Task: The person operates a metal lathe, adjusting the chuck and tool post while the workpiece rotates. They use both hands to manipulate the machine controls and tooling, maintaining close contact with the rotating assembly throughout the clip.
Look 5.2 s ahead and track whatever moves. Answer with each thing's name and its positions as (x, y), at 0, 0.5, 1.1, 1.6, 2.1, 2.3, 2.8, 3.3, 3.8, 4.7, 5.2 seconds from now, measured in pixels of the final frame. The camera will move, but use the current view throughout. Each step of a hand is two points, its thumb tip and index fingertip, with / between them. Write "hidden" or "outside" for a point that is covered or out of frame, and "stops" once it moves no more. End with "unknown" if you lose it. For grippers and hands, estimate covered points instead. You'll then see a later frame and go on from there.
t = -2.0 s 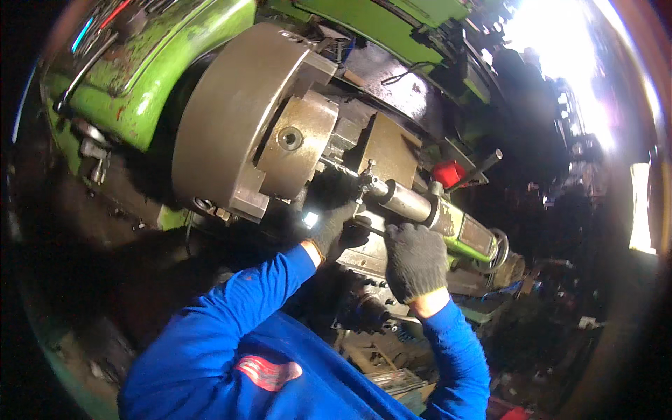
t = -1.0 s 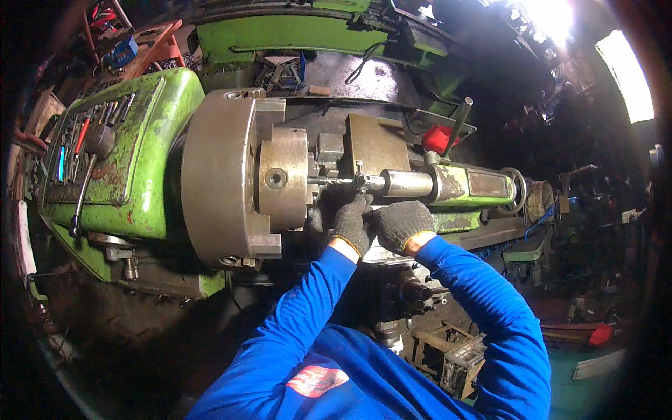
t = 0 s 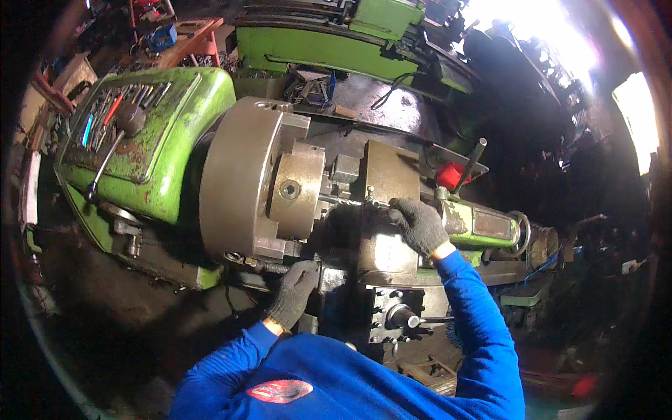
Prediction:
L-shaped metal hex key: (386, 209) (427, 179) hidden hidden hidden (414, 204) hidden hidden hidden (362, 268) (377, 256)
left hand: (315, 273)/(317, 268) (313, 290)/(313, 278) (278, 316)/(281, 302) (315, 316)/(328, 296) (420, 194)/(415, 185) (412, 180)/(408, 182) (415, 185)/(410, 191) (414, 186)/(413, 190) (414, 185)/(415, 187) (341, 284)/(338, 266) (374, 265)/(376, 267)
right hand: (393, 215)/(395, 210) (390, 201)/(381, 195) (387, 207)/(390, 204) (409, 188)/(416, 187) (412, 211)/(422, 209) (407, 210)/(419, 209) (411, 217)/(426, 215) (409, 217)/(425, 220) (407, 213)/(416, 213) (375, 273)/(372, 262) (384, 267)/(379, 251)

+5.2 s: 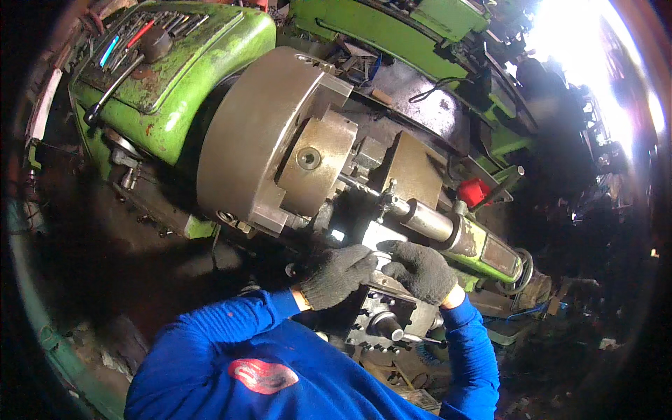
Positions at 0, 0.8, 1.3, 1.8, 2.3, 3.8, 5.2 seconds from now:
L-shaped metal hex key: (381, 255) (399, 173) (403, 175) hidden hidden (394, 251) (373, 231)
left hand: (375, 264)/(376, 266) (331, 261)/(336, 258) (390, 215)/(396, 197) (414, 186)/(411, 179) (425, 185)/(409, 175) (379, 230)/(381, 235) (372, 212)/(382, 221)
right hand: (385, 269)/(384, 250) (408, 182)/(392, 172) (408, 178)/(397, 167) (423, 186)/(418, 182) (415, 186)/(417, 185) (411, 269)/(410, 255) (373, 247)/(376, 244)

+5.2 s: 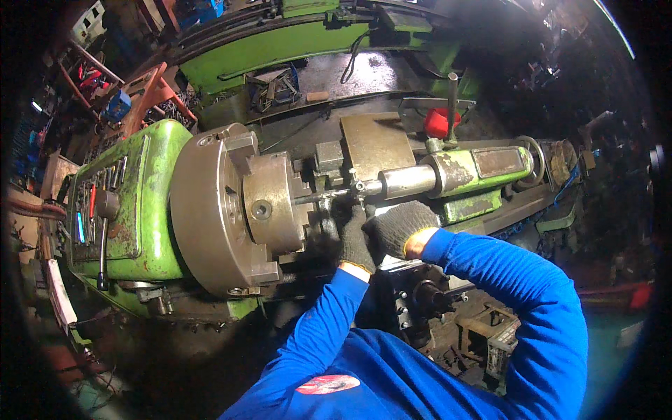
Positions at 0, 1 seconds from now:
left hand: (357, 206)/(371, 207) (351, 238)/(349, 236)
right hand: (376, 235)/(379, 230) (390, 229)/(394, 227)

